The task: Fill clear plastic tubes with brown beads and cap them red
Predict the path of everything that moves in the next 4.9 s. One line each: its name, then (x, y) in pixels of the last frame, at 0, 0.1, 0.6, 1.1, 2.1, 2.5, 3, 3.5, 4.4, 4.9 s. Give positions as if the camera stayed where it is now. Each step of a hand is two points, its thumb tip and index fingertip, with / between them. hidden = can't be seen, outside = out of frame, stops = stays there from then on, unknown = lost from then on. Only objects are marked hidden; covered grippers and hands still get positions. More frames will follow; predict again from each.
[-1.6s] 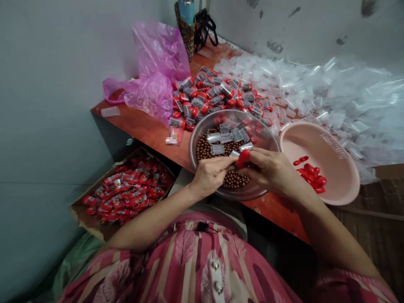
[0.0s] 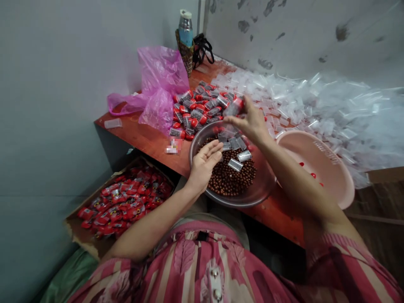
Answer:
clear plastic tube: (232, 110) (231, 99) hidden hidden hidden hidden hidden hidden hidden hidden
red plastic cap: (239, 103) (238, 94) hidden hidden hidden hidden hidden hidden hidden hidden
clear plastic tube: (235, 165) (235, 165) (234, 165) (234, 163) (219, 174) (235, 165) (237, 164) (235, 163) (243, 161) (247, 164)
left hand: (222, 152)/(218, 141) (219, 151)/(215, 141) (221, 153)/(221, 145) (232, 160)/(230, 152) (217, 154)/(219, 144) (230, 166)/(234, 156) (233, 168)/(235, 158) (232, 167)/(233, 156) (232, 165)/(230, 156) (236, 165)/(232, 157)
right hand: (223, 118)/(236, 99) (230, 103)/(249, 82) (236, 168)/(233, 160) (235, 162)/(234, 157) (223, 182)/(216, 174) (234, 174)/(229, 166) (251, 150)/(248, 144) (255, 148)/(249, 140) (311, 161)/(309, 162) unknown

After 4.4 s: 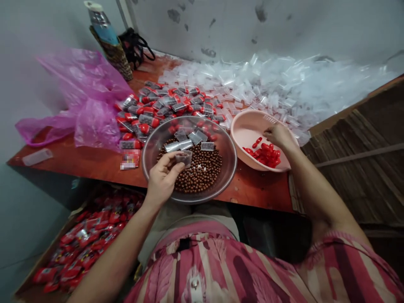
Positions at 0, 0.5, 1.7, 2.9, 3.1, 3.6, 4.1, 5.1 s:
left hand: (185, 163)/(184, 155) (187, 163)/(186, 155) (186, 168)/(191, 159) (185, 163)/(190, 154) (184, 162)/(187, 152) (183, 160)/(185, 151) (176, 154)/(178, 146) (153, 154)/(160, 149)

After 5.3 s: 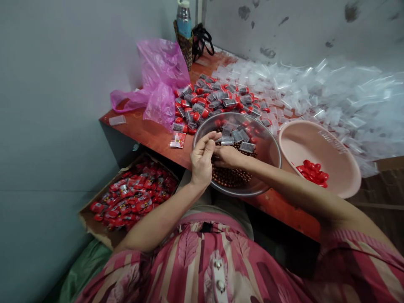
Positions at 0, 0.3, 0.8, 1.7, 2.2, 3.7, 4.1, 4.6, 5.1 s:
clear plastic tube: (215, 157) (227, 148) (233, 152) (238, 158) (237, 157) (238, 154) (236, 152) (236, 154) (233, 161)
red plastic cap: hidden hidden hidden hidden hidden (302, 128) (236, 142) (252, 137) (235, 153)
left hand: (212, 140)/(216, 134) (221, 141)/(220, 132) (239, 154)/(237, 144) (237, 159)/(237, 152) (239, 158)/(238, 151) (241, 155)/(240, 149) (239, 155)/(239, 148) (236, 156)/(241, 150) (235, 161)/(242, 163)
right hand: (216, 161)/(211, 156) (229, 158)/(223, 146) (244, 151)/(238, 139) (302, 170)/(293, 164) (298, 153)/(298, 154) (303, 134)/(302, 138) (242, 156)/(242, 140) (253, 151)/(253, 136) (245, 161)/(239, 157)

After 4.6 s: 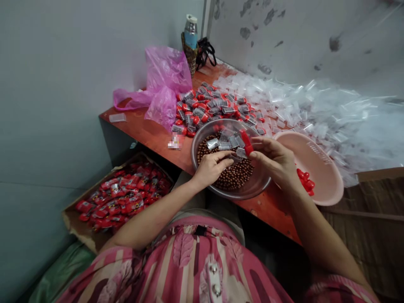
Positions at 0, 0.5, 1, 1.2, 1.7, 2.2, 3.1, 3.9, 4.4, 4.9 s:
red plastic cap: (247, 142) (231, 156) (226, 146) (224, 145) (226, 146) (229, 146) (233, 145) (227, 145) hidden hidden
left hand: (232, 159)/(237, 154) (231, 164)/(238, 166) (234, 154)/(235, 153) (234, 152)/(234, 152) (235, 161)/(236, 162) (230, 154)/(231, 151) (229, 152)/(233, 145) (230, 151)/(232, 145) (234, 150)/(229, 146) (233, 151)/(230, 149)
right hand: (248, 155)/(248, 141) (240, 163)/(234, 159) (227, 165)/(233, 140) (225, 162)/(228, 141) (231, 168)/(214, 153) (225, 161)/(227, 136) (241, 144)/(234, 138) (222, 160)/(228, 139) (237, 107)/(255, 88) (291, 150)/(291, 154)

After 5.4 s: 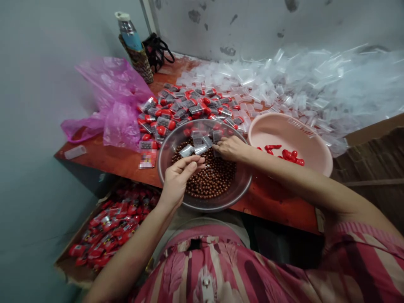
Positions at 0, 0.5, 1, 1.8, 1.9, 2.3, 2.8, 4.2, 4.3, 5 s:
clear plastic tube: (217, 150) (196, 166) (211, 162) (194, 165) (196, 165) (200, 167) (207, 172) (197, 165) (197, 164) (201, 170)
red plastic cap: hidden hidden hidden hidden hidden hidden hidden hidden (270, 142) (205, 162)
left hand: (198, 162)/(198, 158) (199, 165)/(199, 155) (193, 161)/(188, 149) (197, 168)/(196, 151) (199, 168)/(198, 151) (203, 172)/(205, 159) (207, 175)/(211, 164) (199, 165)/(197, 157) (199, 165)/(197, 157) (203, 172)/(208, 163)
right hand: (222, 149)/(217, 150) (200, 161)/(210, 160) (216, 160)/(213, 160) (198, 177)/(191, 162) (198, 174)/(194, 160) (209, 170)/(201, 160) (213, 177)/(215, 170) unknown

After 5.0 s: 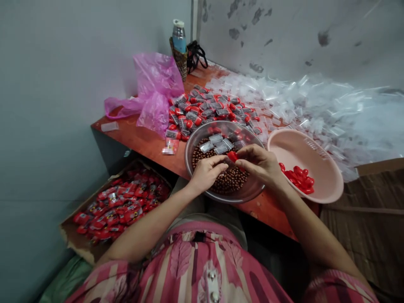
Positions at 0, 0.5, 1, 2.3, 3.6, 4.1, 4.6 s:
clear plastic tube: hidden hidden hidden hidden (237, 138) (235, 140) (217, 162)
right hand: (236, 162)/(237, 155) (238, 164)/(230, 153) (233, 161)/(226, 152) (227, 157)/(223, 158) (239, 145)/(235, 145) (237, 153)/(233, 157) (214, 173)/(206, 162)

